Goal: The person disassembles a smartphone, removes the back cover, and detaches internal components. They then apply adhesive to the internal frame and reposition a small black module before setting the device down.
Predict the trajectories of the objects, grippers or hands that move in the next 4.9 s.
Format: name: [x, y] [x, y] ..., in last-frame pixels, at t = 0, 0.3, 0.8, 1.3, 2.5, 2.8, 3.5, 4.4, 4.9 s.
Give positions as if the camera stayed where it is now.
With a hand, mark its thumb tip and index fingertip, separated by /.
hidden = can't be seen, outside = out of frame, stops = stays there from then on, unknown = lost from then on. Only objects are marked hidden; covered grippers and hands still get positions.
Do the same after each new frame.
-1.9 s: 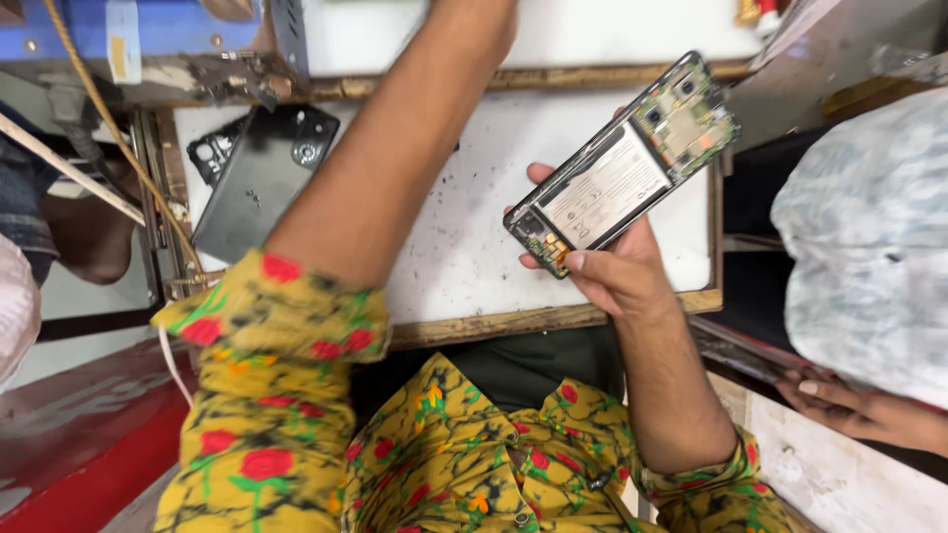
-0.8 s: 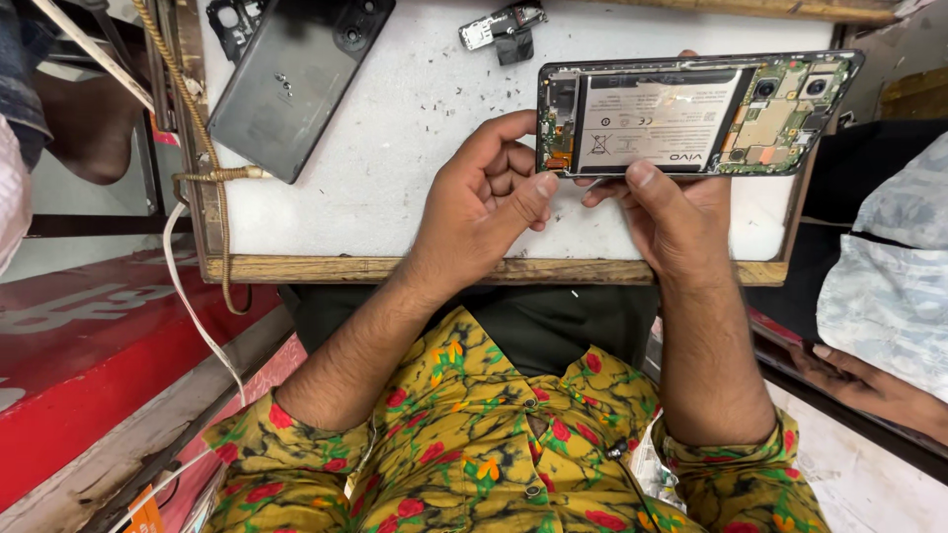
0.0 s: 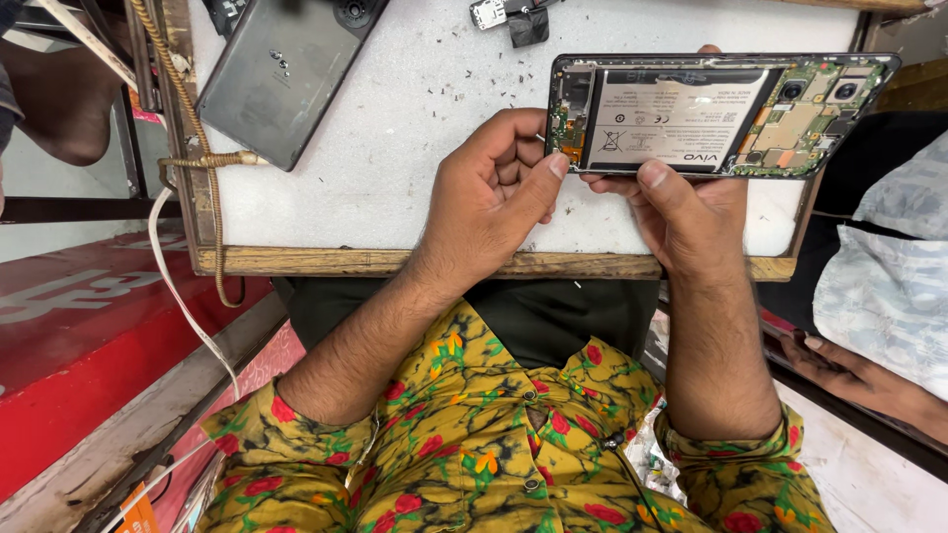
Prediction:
opened smartphone with exposed battery: [718, 116] [713, 117] [783, 64] [724, 74] [619, 157] [619, 168] [616, 183] [690, 131] [727, 129]
left hand: [560, 164]/[565, 131] [555, 164]/[559, 142] [549, 219]/[555, 188] [527, 145]/[522, 90] [539, 206]/[565, 185] [556, 230]/[578, 214] [547, 216]/[575, 212] [709, 200]/[687, 64] [687, 200]/[719, 94]
right hand: [650, 164]/[660, 96] [645, 165]/[651, 99] [785, 99]/[747, 64] [726, 121]/[723, 76] [706, 175]/[738, 114] [746, 195]/[813, 95] [750, 137]/[767, 105] [785, 160]/[725, 52] [846, 91]/outside

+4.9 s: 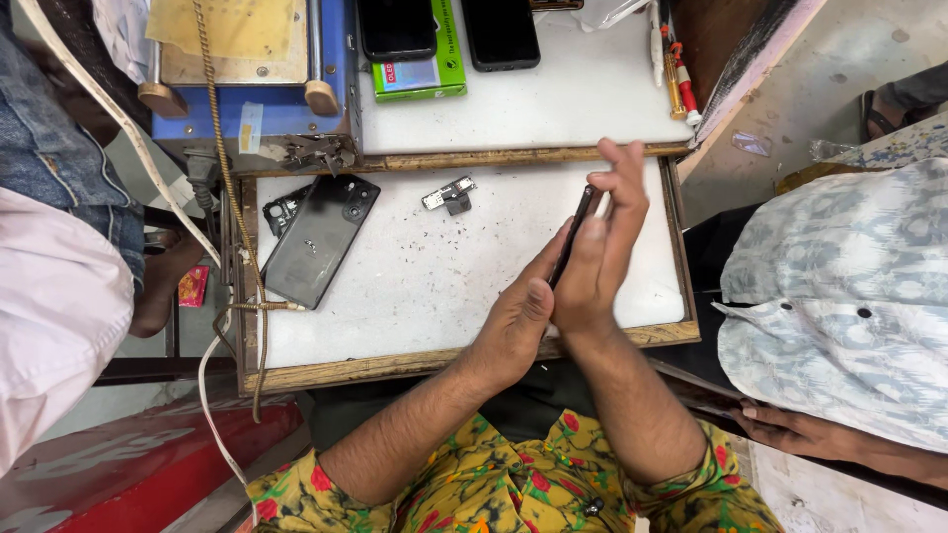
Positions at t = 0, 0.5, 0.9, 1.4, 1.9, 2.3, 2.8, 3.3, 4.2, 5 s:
opened smartphone with exposed battery: [570, 244] [552, 308] [508, 285] [544, 311] [529, 275] [510, 279] [497, 284] stops
dark gray phone back cover: [320, 240] [320, 240] [320, 240] [320, 240] [320, 240] [320, 240] [320, 240] [318, 240] [342, 271] [328, 264]
left hand: [542, 285]/[565, 227] [503, 303]/[584, 294] [449, 277]/[539, 270] [490, 313]/[566, 301] [535, 318]/[532, 254] [518, 324]/[533, 270] [512, 332]/[524, 282] [324, 275]/[295, 237] [344, 298]/[297, 259] [425, 224]/[428, 207]
right hand: [597, 217]/[593, 171] [675, 110]/[645, 83] [557, 383]/[539, 330] [547, 326]/[535, 263] [631, 255]/[629, 224] [588, 274]/[578, 252] [571, 285]/[560, 258] [552, 308]/[557, 242] [563, 288]/[567, 242] [579, 278]/[577, 243]

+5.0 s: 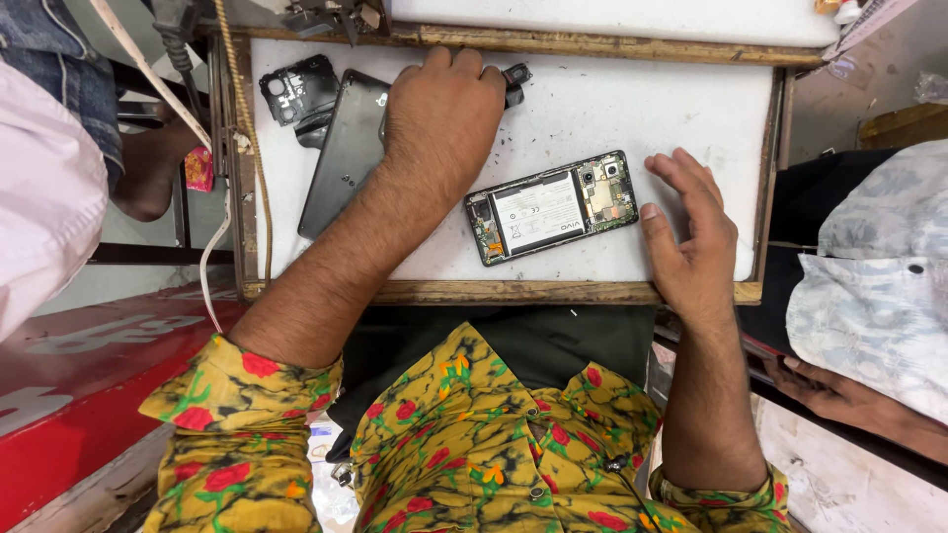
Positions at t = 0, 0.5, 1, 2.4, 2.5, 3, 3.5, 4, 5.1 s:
small black speaker module: [508, 81] [535, 76] [532, 71] [546, 60] [563, 64] [560, 55] [556, 61] [560, 57] [540, 66]
left hand: [467, 111]/[474, 89] [495, 82]/[513, 65] [501, 66]/[501, 59] [517, 56]/[512, 61] [502, 46]/[502, 54] [487, 38]/[493, 28] [509, 47]/[510, 59] [501, 51]/[501, 27] [458, 56]/[456, 66]
right hand: [647, 208]/[657, 164] [622, 146]/[625, 97] [544, 87]/[540, 62] [577, 77]/[573, 70] [594, 60]/[592, 68] [595, 58]/[597, 75] [594, 55]/[590, 73] [596, 64]/[599, 61] [579, 71]/[582, 68]

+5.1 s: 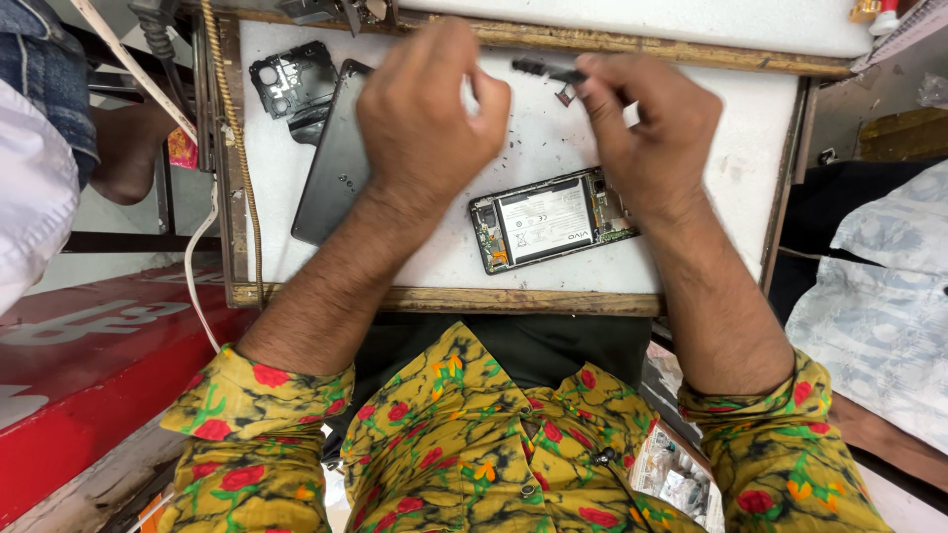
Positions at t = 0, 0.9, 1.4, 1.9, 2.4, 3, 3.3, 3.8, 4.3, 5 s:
small black speaker module: [550, 71] [525, 145] [476, 242] [502, 236] [506, 232] [503, 228] [501, 228] [501, 227] [496, 222] [495, 218]
left hand: [463, 58]/[462, 69] [522, 166]/[525, 86] [467, 243]/[455, 214] [497, 236]/[493, 205] [507, 243]/[500, 198] [499, 248]/[487, 203] [497, 254]/[481, 202] [498, 263]/[479, 202] [500, 276]/[475, 209] [496, 260]/[464, 217]
right hand: [590, 78]/[593, 73] [570, 105]/[565, 72] [626, 85]/[609, 93] [637, 89]/[613, 120] [642, 88]/[618, 123] [634, 95]/[626, 92] [627, 86]/[616, 88] [629, 76]/[613, 78] [589, 92]/[564, 87] [518, 266]/[505, 178]

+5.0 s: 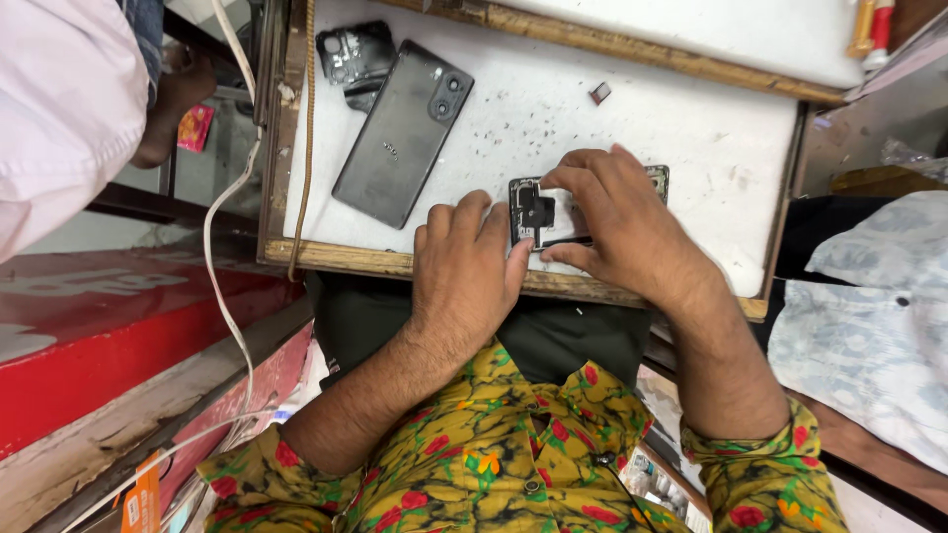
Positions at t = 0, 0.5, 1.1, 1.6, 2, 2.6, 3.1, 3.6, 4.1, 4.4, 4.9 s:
opened smartphone with exposed battery: [587, 209] [627, 201] [628, 210] [627, 208] [628, 207] [630, 201] [631, 199] [635, 199] [650, 211] [640, 215] [638, 213]
small black speaker module: [530, 210] hidden hidden hidden hidden hidden hidden hidden [613, 176] [603, 183] [598, 184]
left hand: [525, 250]/[499, 207] [624, 205]/[615, 175] [655, 208]/[642, 185] [636, 212]/[636, 178] [623, 205]/[636, 171] [613, 196]/[633, 171] [616, 193]/[636, 159] [611, 190]/[637, 154] [586, 210]/[598, 193] [574, 225]/[593, 194] [573, 220]/[585, 206]
right hand: [546, 258]/[549, 171] [656, 196]/[652, 167] [664, 214]/[652, 190] [677, 205]/[665, 188] [672, 207]/[660, 186] [673, 199]/[664, 186] [688, 196]/[672, 173] [674, 193]/[666, 178] [624, 162]/[608, 131] [613, 166]/[596, 141] [605, 166]/[588, 139]

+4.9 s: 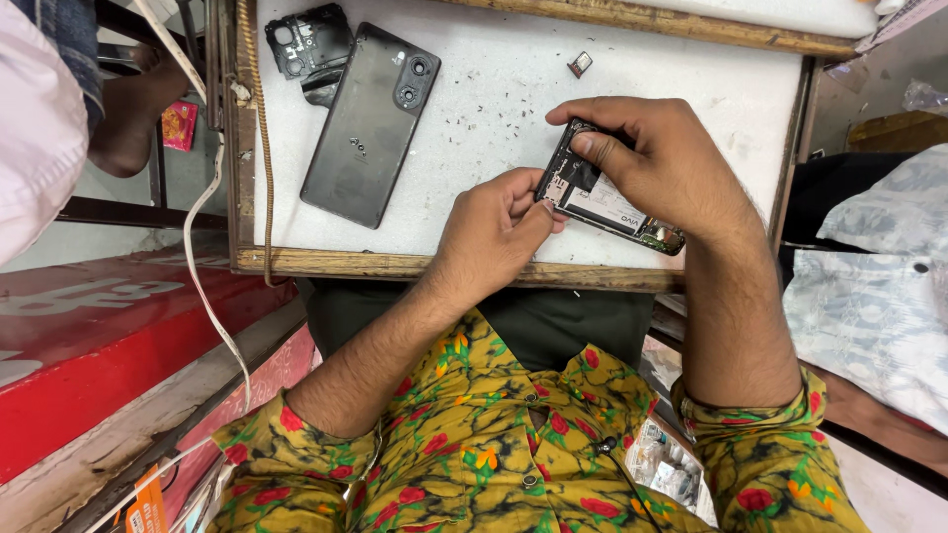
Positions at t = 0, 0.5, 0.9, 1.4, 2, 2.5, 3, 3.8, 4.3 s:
small black speaker module: [570, 167] [560, 203] stops
red and white screwdriver: outside outside outside outside [918, 39] [556, 278] [403, 127] [411, 123] [410, 124]
left hand: [550, 206]/[563, 190] [485, 228]/[483, 199] [466, 239]/[468, 215] [472, 236]/[474, 213] [472, 233]/[473, 211] [523, 276]/[540, 239] [436, 160]/[353, 100] [431, 143]/[376, 78] [431, 139]/[369, 76]
right hand: [577, 146]/[557, 119] [555, 195]/[544, 155] [648, 157]/[651, 132] [847, 12]/outside [936, 65]/[941, 20] [556, 297]/[569, 266] [565, 236]/[562, 209] [558, 247]/[563, 221] [557, 246]/[561, 222]

